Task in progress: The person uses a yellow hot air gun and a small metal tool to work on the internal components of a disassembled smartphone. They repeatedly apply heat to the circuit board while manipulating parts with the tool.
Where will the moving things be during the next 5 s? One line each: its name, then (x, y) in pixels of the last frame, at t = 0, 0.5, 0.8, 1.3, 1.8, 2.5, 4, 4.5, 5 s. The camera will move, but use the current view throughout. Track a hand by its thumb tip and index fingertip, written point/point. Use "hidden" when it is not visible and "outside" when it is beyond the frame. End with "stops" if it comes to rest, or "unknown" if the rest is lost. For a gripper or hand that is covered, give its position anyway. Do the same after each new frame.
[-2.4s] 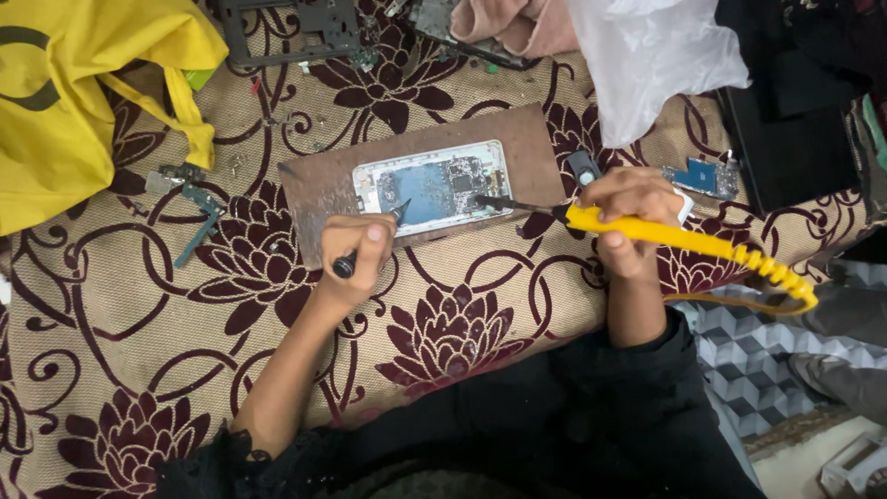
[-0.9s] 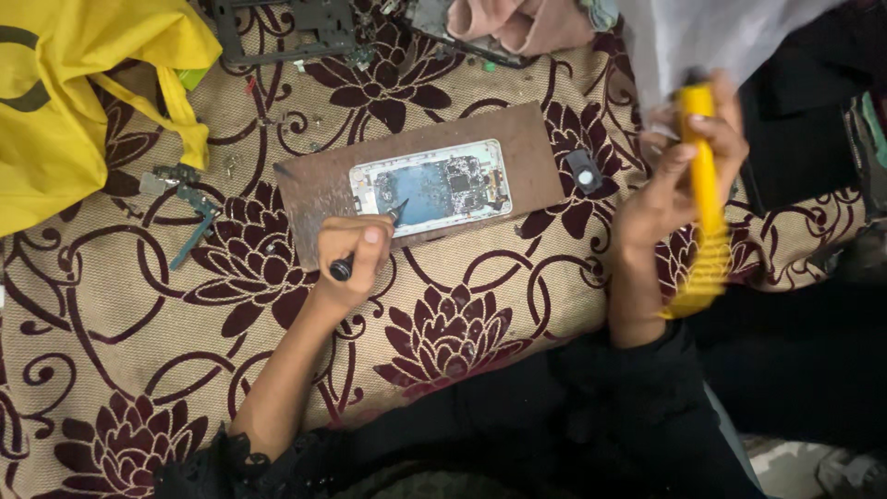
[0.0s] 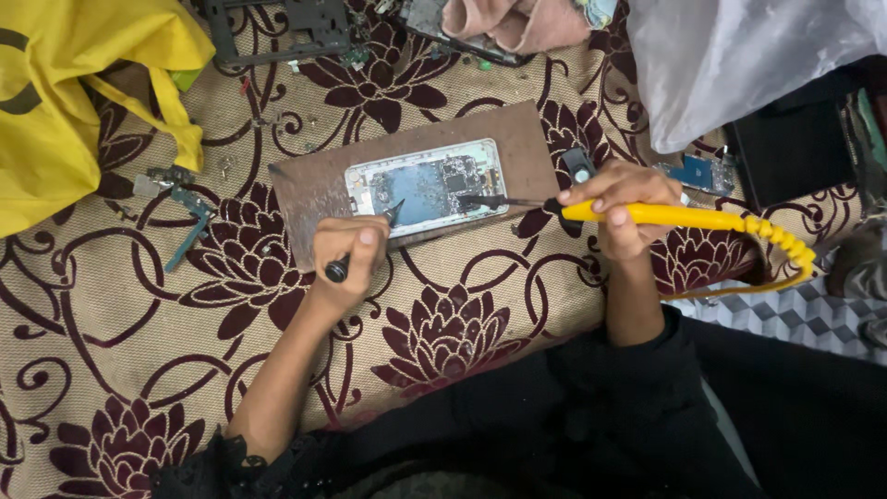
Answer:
yellow soldering iron: (610, 212) (600, 214) (593, 229) (598, 220) (597, 224) (594, 223) (590, 223) (591, 227) (582, 239)
right hand: (612, 203)/(605, 200) (593, 203)/(591, 202) (583, 219)/(587, 214) (594, 207)/(589, 202) (586, 210)/(591, 205) (580, 207)/(583, 207) (579, 215)/(583, 207) (582, 220)/(585, 214) (568, 227)/(574, 225)

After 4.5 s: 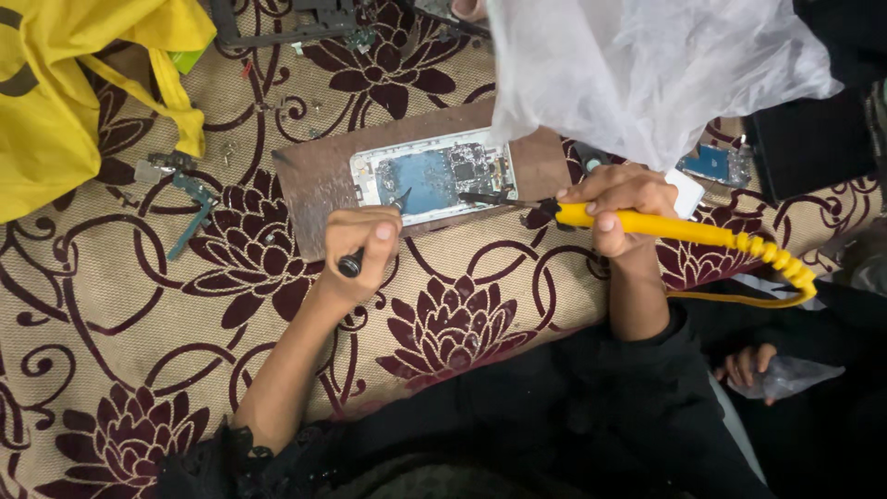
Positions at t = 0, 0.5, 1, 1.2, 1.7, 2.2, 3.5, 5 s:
yellow soldering iron: (607, 219) (598, 231) (574, 231) (566, 226) (534, 208) (603, 155) (578, 183) (593, 193)
right hand: (599, 211)/(601, 205) (584, 218)/(590, 216) (543, 211)/(558, 216) (531, 210)/(553, 213) (485, 193)/(512, 193) (601, 142)/(590, 142) (554, 161)/(556, 174) (584, 172)/(578, 177)

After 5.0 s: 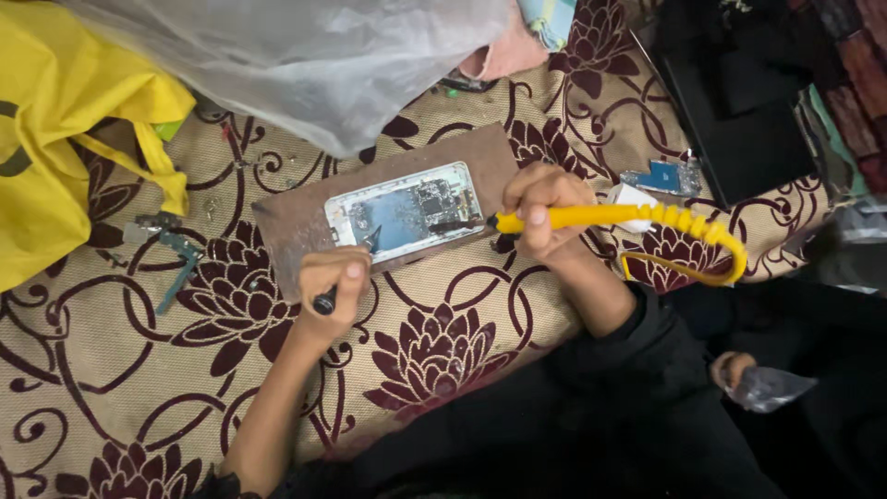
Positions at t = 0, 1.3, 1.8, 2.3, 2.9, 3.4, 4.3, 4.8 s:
yellow soldering iron: (543, 219) (526, 242) (517, 254) (540, 230) (544, 225) (538, 241) (689, 86) (650, 119)
translucent white plastic bag: (340, 55) (340, 55) (340, 55) (340, 55) (340, 55) (340, 55) (616, 38) hidden
left hand: (353, 265)/(350, 299) (363, 262)/(353, 297) (360, 262)/(356, 300) (364, 258)/(357, 296) (361, 262)/(357, 300) (364, 262)/(356, 300) (373, 262)/(362, 295) (375, 266)/(360, 300)
right hand: (532, 201)/(530, 205) (506, 225)/(513, 222) (491, 235)/(498, 232) (529, 216)/(529, 212) (537, 205)/(534, 207) (521, 221)/(528, 218) (567, 112)/(577, 83) (660, 139)/(672, 108)

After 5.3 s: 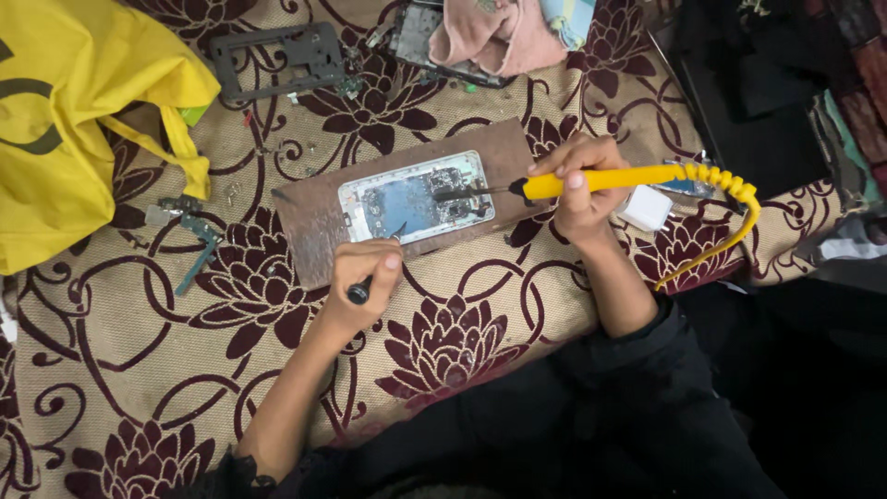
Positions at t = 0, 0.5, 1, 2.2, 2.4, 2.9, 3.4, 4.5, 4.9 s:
yellow soldering iron: (574, 183) (572, 196) (570, 204) (567, 207) (552, 238) (526, 150) outside (580, 171) (580, 197)
translucent white plastic bag: hidden hidden (473, 6) (473, 6) (473, 6) (654, 69) (820, 64) (785, 75) (785, 75)
left hand: (396, 254)/(378, 285) (392, 255)/(377, 290) (395, 254)/(378, 287) (399, 256)/(382, 284) (382, 247)/(369, 281) (367, 241)/(371, 279) (378, 240)/(370, 273) (360, 251)/(369, 286) (363, 251)/(367, 286)
right hand: (574, 170)/(571, 166) (569, 176)/(565, 176) (566, 184)/(560, 184) (567, 188)/(563, 193) (559, 234)/(541, 229) (523, 182)/(527, 156) (738, 115)/(771, 80) (587, 148)/(571, 164) (591, 178)/(574, 187)

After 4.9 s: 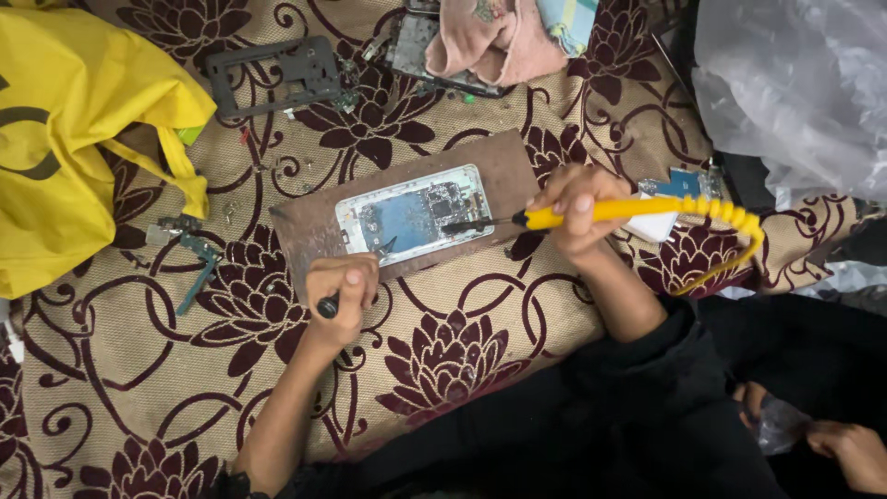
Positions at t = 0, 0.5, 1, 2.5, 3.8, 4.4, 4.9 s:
yellow soldering iron: (574, 213) (568, 244) (594, 210) (567, 225) (573, 223) (566, 241) (564, 248)
left hand: (350, 272)/(358, 304) (361, 269)/(360, 303) (371, 267)/(366, 300) (369, 268)/(368, 300) (366, 271)/(369, 306) stops
right hand: (584, 194)/(569, 201) (566, 228)/(557, 230) (618, 188)/(597, 196) (573, 206)/(561, 214) (587, 206)/(571, 211) (565, 222)/(560, 225) (562, 228)/(557, 230)

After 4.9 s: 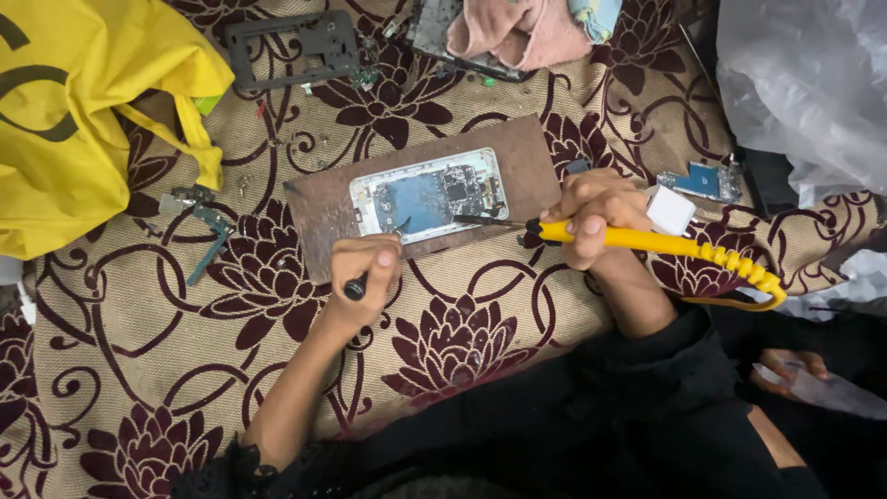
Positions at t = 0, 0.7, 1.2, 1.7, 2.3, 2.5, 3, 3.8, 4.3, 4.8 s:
yellow soldering iron: (589, 236) (596, 207) (594, 228) (594, 225) (595, 223) (590, 224) (587, 234) (582, 246) (594, 225) (593, 232)
right hand: (589, 214)/(582, 218) (610, 185)/(592, 197) (596, 205)/(586, 211) (603, 201)/(590, 211) (611, 206)/(597, 205) (607, 209)/(593, 207) (592, 218)/(580, 219) (579, 219)/(577, 233) (600, 203)/(596, 210) (593, 205)/(586, 216)

